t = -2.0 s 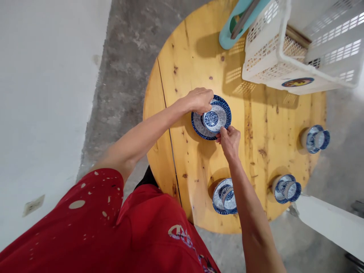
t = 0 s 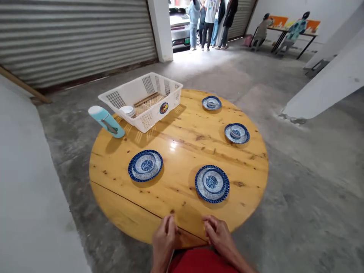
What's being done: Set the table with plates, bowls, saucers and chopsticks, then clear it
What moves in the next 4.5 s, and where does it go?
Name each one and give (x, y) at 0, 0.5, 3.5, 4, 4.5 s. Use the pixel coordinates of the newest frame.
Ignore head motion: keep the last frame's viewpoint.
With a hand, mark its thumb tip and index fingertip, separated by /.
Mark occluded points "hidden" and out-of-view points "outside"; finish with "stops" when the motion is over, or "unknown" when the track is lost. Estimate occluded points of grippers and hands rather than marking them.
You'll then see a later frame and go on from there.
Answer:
left hand: (171, 219)/(175, 221) (293, 260)/(291, 264) (240, 83)/(240, 85) (222, 79)/(223, 80) (194, 65)/(193, 69)
right hand: (205, 223)/(200, 223) outside unknown

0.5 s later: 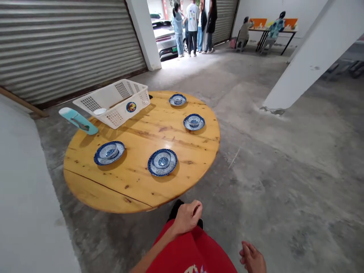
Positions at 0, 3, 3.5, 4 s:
left hand: (199, 205)/(200, 210) (203, 80)/(204, 82) (187, 78)/(188, 79) (155, 69)/(155, 72)

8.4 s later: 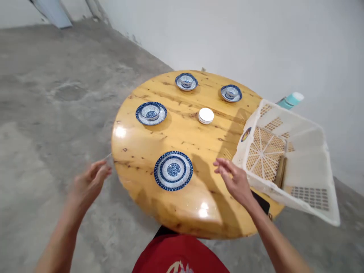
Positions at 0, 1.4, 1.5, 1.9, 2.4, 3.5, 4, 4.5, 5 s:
small white saucer: (206, 114) (206, 114) (206, 114) (206, 114) (206, 114) (205, 113) (207, 116) (214, 133) (207, 184)
left hand: (108, 167)/(109, 164) outside/(19, 221) (3, 228)/(25, 211) (67, 169)/(84, 162) (123, 131)/(128, 134) (195, 108)/(197, 110) (198, 114)/(202, 113) (209, 129)/(210, 132) (208, 174)/(201, 174)
right hand: (220, 171)/(215, 162) (131, 243)/(138, 237) (128, 244)/(135, 238) (133, 211)/(138, 208) (150, 166)/(150, 168) (208, 120)/(206, 123) (208, 121)/(208, 124) (215, 140)/(215, 141) (207, 194)/(205, 193)

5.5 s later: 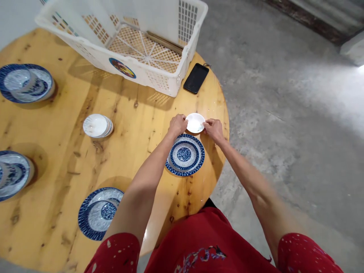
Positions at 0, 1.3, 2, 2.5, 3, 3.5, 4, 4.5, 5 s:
small white saucer: (96, 125) (96, 125) (100, 123) (119, 178) (150, 193) (148, 195) (147, 198) stops
small white saucer: hidden hidden hidden (96, 129) (96, 129) (96, 129) (96, 129) (93, 130) (91, 142)
left hand: (187, 121)/(188, 122) (85, 136)/(86, 139) unknown
right hand: (205, 124)/(202, 125) (127, 124)/(130, 125) (106, 118)/(107, 118) (132, 173)/(135, 169) (158, 191)/(160, 184) (157, 191)/(161, 184) (121, 154)/(126, 151) (108, 127)/(115, 128) (107, 140)/(111, 143)

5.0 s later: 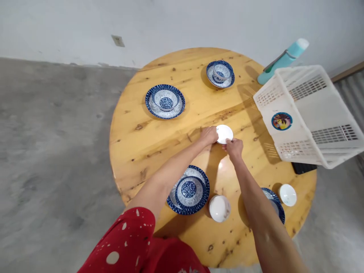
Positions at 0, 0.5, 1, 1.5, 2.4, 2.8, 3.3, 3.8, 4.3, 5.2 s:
small white saucer: (224, 134) (183, 143) (172, 135) (167, 131) (183, 100) (222, 103) (200, 93) (198, 83) stops
left hand: (216, 134)/(215, 134) (175, 149)/(176, 151) (164, 137)/(163, 142) (159, 134)/(159, 136) (168, 100)/(174, 95) (205, 89)/(215, 92) (195, 88)/(196, 92) (193, 78)/(195, 82) stops
right hand: (226, 140)/(224, 143) (190, 146)/(189, 145) (180, 138)/(180, 141) (176, 138)/(176, 143) (192, 113)/(198, 108) (226, 122)/(227, 115) (204, 102)/(205, 103) (201, 94)/(201, 94) stops

